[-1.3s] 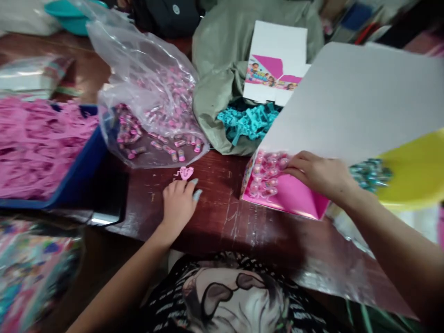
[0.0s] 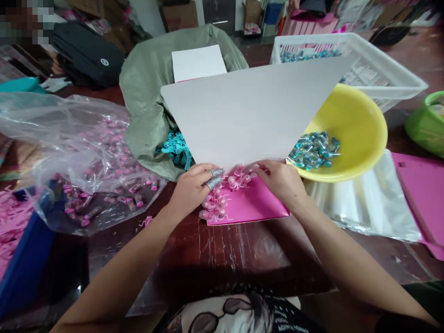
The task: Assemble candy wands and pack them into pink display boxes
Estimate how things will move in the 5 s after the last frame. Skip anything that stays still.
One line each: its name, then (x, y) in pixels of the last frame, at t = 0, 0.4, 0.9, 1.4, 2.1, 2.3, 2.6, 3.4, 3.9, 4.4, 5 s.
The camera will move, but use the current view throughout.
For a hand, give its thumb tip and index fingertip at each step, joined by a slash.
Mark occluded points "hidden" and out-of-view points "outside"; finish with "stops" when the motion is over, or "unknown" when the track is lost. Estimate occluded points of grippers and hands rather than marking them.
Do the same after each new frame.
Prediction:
pink display box with white lid: (246, 148) (238, 143) (220, 189) stops
assembled pink candy wand: (244, 176) (236, 177) (233, 181) (235, 179) (231, 190) (231, 190) hidden hidden hidden hidden hidden
pink plastic wand handle: (147, 222) (147, 222) (147, 222) (147, 222) (142, 236) (125, 252) (113, 273) (140, 280) (130, 271) (145, 269) (205, 275)
pink-capped candy tube: hidden hidden hidden hidden hidden (129, 205) (128, 253) (145, 276) (135, 251) (158, 251) (220, 258)
pink-capped candy tube: hidden hidden hidden hidden hidden hidden hidden hidden (158, 252) (162, 264) (229, 296)
left hand: (215, 178)/(223, 175) (212, 179)/(220, 180) (215, 180)/(225, 175) (221, 182)/(226, 182) (141, 247)/(142, 240) (126, 270)/(129, 256) (119, 279)/(127, 266) (132, 292)/(148, 275) (141, 276)/(148, 259) (149, 275)/(155, 271) (219, 292)/(219, 281)
right hand: (254, 166)/(252, 166) (238, 169)/(232, 168) (241, 184)/(238, 177) (240, 184)/(238, 173) (118, 213)/(126, 199) (127, 217)/(131, 204) (126, 259)/(120, 254) (137, 289)/(144, 279) (157, 260)/(155, 248) (160, 266)/(161, 257) (241, 304)/(202, 259)

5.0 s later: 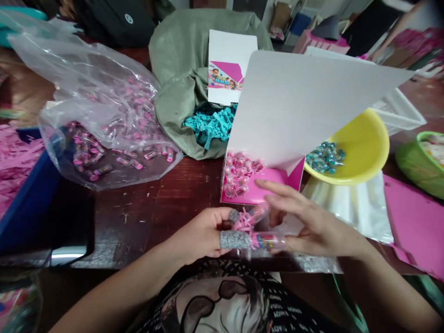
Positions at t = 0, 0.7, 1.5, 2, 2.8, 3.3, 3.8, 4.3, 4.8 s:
pink plastic wand handle: (244, 225) (262, 174) hidden hidden hidden hidden hidden hidden hidden
pink-capped candy tube: (258, 214) (266, 172) hidden hidden hidden hidden hidden hidden hidden
pink-capped candy tube: (267, 241) (269, 177) hidden hidden hidden hidden hidden hidden hidden
pink plastic wand handle: hidden hidden hidden hidden outside (140, 219) (167, 227) (174, 223) (153, 216)
pink-capped candy tube: hidden hidden hidden hidden (169, 178) (182, 198) (183, 220) (183, 216) (158, 202)
pink-capped candy tube: hidden hidden hidden hidden hidden (172, 191) (172, 191) (172, 191) (181, 186)
left hand: (253, 242)/(248, 236) (246, 170)/(257, 168) (233, 169)/(236, 167) outside (9, 190)/outside (131, 214)/(137, 206) (170, 223)/(173, 213) (170, 228)/(181, 225) (158, 223)/(163, 211)
right hand: (275, 250)/(261, 202) (264, 178)/(270, 179) (260, 171)/(259, 160) (122, 174)/(122, 160) (164, 187)/(163, 178) (179, 203)/(178, 193) (185, 226)/(177, 217) (181, 225)/(178, 221) (184, 191)/(187, 180)

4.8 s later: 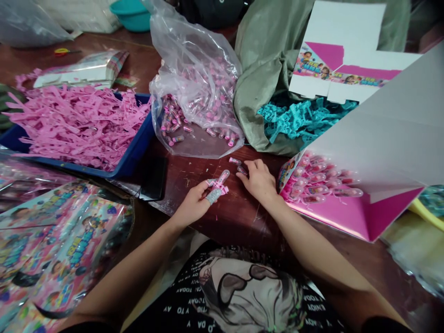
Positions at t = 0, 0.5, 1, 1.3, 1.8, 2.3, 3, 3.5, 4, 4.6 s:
pink plastic wand handle: (217, 187) (230, 193) (241, 194) (315, 241) (340, 205) (325, 197) hidden hidden hidden hidden
pink-capped candy tube: (223, 177) (237, 181) (251, 184) (322, 233) (350, 198) (336, 194) hidden hidden hidden hidden
pink-capped candy tube: (242, 169) (249, 196) (267, 202) (370, 259) (355, 206) (335, 202) hidden hidden hidden hidden
pink-capped candy tube: (234, 161) (234, 161) (234, 161) (234, 161) (234, 161) (234, 161) (231, 147) (225, 143) (245, 188) (259, 207)
pink plastic wand handle: hidden hidden hidden hidden hidden hidden hidden (87, 141) (114, 118) (245, 208)
left hand: (221, 194)/(225, 185) (236, 201)/(236, 201) (247, 205)/(248, 199) (303, 236)/(300, 238) (302, 174)/(310, 159) (227, 157)/(229, 147) (90, 158)/(86, 158) (106, 144)/(95, 138) (136, 127)/(130, 117) (240, 210)/(240, 218)
right hand: (242, 174)/(245, 166) (248, 202)/(245, 190) (271, 219)/(270, 188) (348, 269)/(340, 241) (335, 203)/(343, 199) (326, 201)/(329, 198) (228, 154)/(226, 150) (224, 151)/(224, 144) (243, 191)/(240, 183) (266, 216)/(258, 204)

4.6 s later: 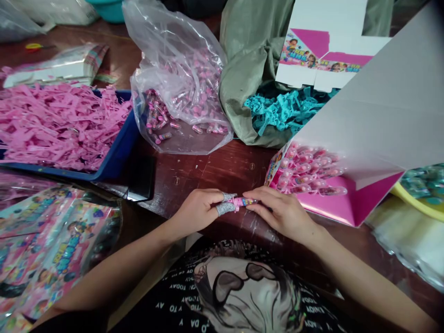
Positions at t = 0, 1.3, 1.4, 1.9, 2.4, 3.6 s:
pink-capped candy tube: (246, 201) (251, 202) (254, 203) (263, 211) (269, 209) (339, 188)
pink-capped candy tube: hidden (260, 218) (261, 219) (263, 223) (271, 225) (333, 201)
pink plastic wand handle: (232, 203) (241, 211) (243, 212) (250, 215) (255, 213) (324, 195)
left hand: (226, 205)/(227, 212) (248, 220)/(244, 218) (250, 220)/(245, 220) (249, 220)/(248, 221) (257, 217)/(253, 220) (282, 162)/(293, 145)
right hand: (252, 209)/(244, 197) (258, 226)/(252, 213) (257, 226)/(254, 215) (264, 225)/(257, 222) (273, 224)/(271, 235) (328, 208)/(325, 204)

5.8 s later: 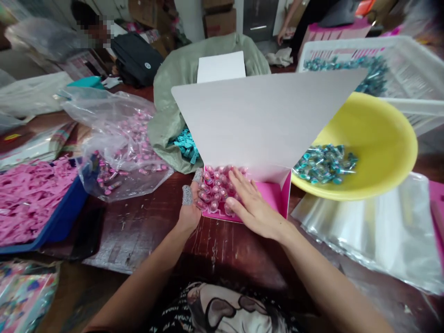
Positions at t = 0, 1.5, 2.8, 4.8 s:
right hand: (229, 200)/(229, 170) (237, 218)/(237, 205) (236, 198)/(238, 182) (319, 166)/(326, 149)

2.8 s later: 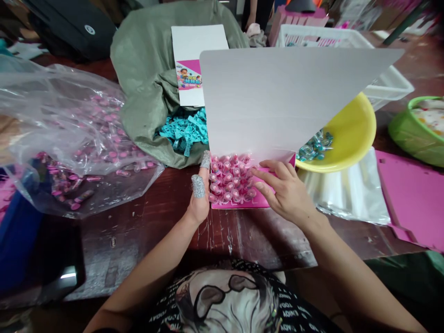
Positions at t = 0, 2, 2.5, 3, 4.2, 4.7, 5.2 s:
pink display box with white lid: (262, 134) (262, 134) (262, 134) (262, 159) (245, 130) (239, 129) (242, 126)
teal plastic wand handle: hidden (182, 123) (177, 162) (160, 166) hidden (185, 163) (182, 164)
teal plastic wand handle: hidden hidden (188, 160) (173, 191) stops
teal-capped candy tube: hidden (313, 144) (320, 145) (355, 169) (249, 150) (236, 148) (242, 147)
left hand: (191, 177)/(209, 154) (195, 137)/(189, 125) (181, 165)/(174, 155) (164, 178)/(168, 172) unknown
right hand: (256, 184)/(251, 168) (308, 146)/(311, 130) (307, 144)/(308, 141) (349, 188)/(362, 172) (244, 155)/(245, 146) (234, 155)/(232, 147) (246, 151)/(238, 140)

